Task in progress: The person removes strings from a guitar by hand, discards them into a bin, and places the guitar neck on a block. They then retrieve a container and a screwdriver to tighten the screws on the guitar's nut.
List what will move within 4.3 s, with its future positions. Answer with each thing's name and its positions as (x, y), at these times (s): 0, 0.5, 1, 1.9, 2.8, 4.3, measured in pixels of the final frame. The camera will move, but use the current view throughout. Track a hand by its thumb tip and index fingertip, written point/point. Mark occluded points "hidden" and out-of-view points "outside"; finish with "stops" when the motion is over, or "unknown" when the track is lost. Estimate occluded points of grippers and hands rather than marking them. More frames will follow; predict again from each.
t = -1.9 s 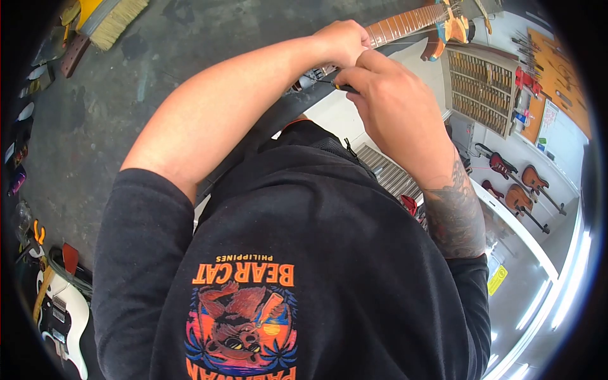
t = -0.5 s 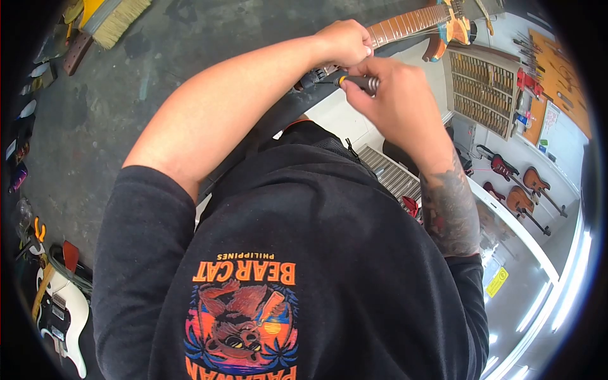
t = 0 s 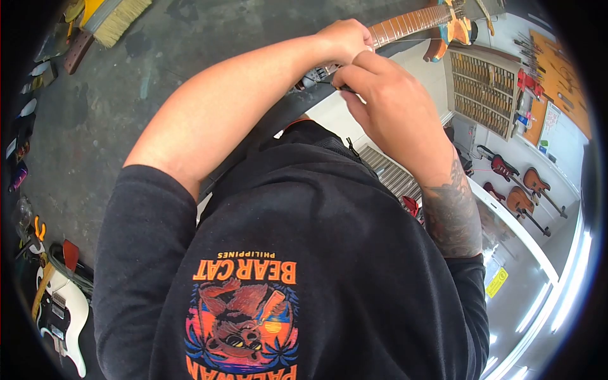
gray screwdriver with yellow ring: (346, 87) (378, 91) (381, 97) (383, 94) (364, 79) (351, 60)
right hand: (354, 93)/(351, 88) (388, 101)/(382, 90) (385, 105)/(387, 93) (385, 99)/(389, 89) (365, 81)/(370, 75) (353, 78)/(345, 58)

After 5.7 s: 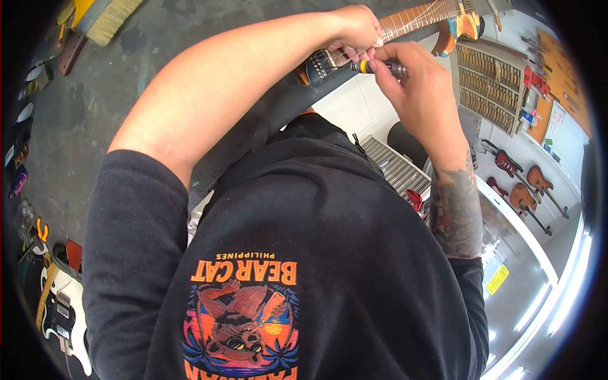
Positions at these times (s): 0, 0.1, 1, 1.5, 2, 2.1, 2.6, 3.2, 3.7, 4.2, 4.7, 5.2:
gray screwdriver with yellow ring: (373, 66) (376, 67) (359, 74) (378, 77) (375, 84) (372, 80) (372, 79) (375, 84) (368, 86) (355, 82) (365, 89) (368, 88)
right hand: (376, 67)/(381, 58) (379, 65)/(384, 58) (375, 85)/(359, 64) (388, 87)/(381, 72) (373, 88)/(392, 77) (369, 85)/(390, 75) (366, 80)/(389, 72) (369, 84)/(391, 79) (366, 92)/(379, 84) (363, 95)/(367, 85) (365, 92)/(377, 86) (369, 92)/(378, 87)

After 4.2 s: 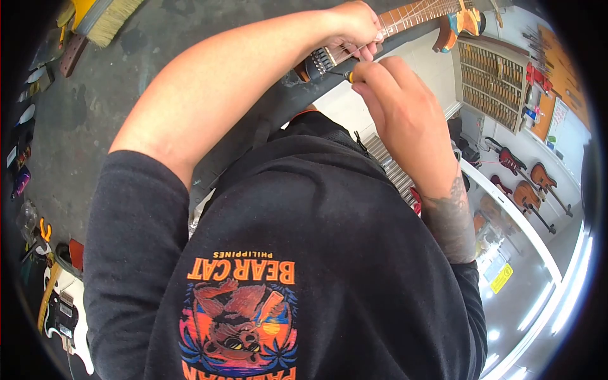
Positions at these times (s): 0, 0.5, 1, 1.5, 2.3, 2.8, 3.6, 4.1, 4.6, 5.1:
gray screwdriver with yellow ring: (353, 77) (364, 83) (367, 83) (388, 89) (419, 100) (425, 119) (421, 120) (376, 65) (362, 56) (366, 53)
left hand: (381, 35)/(378, 44) (381, 35)/(378, 44) (380, 35)/(378, 44) (381, 35)/(379, 45) (390, 42)/(384, 49) (386, 34)/(381, 41) (389, 31)/(385, 38) stops
right hand: (362, 90)/(366, 79) (364, 86)/(376, 81) (369, 87)/(377, 82) (364, 96)/(348, 79) (425, 115)/(432, 109) (427, 129)/(436, 126) (420, 128)/(431, 120) (367, 67)/(388, 61) (356, 56)/(380, 53) (359, 50)/(382, 48)

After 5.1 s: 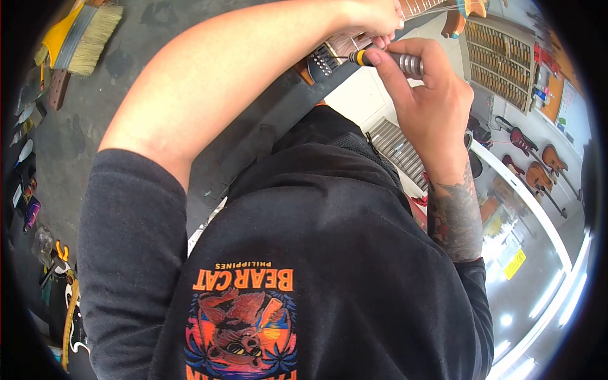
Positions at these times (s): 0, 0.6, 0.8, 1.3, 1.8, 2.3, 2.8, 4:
gray screwdriver with yellow ring: (375, 59) (353, 59) (357, 65) (351, 63) (369, 62) (369, 58) (335, 58) (368, 65)
right hand: (367, 57)/(393, 51) (358, 66)/(364, 58) (364, 75)/(357, 57) (387, 81)/(360, 66) (383, 76)/(385, 54) (382, 64)/(390, 50) (354, 74)/(340, 64) (376, 74)/(377, 57)

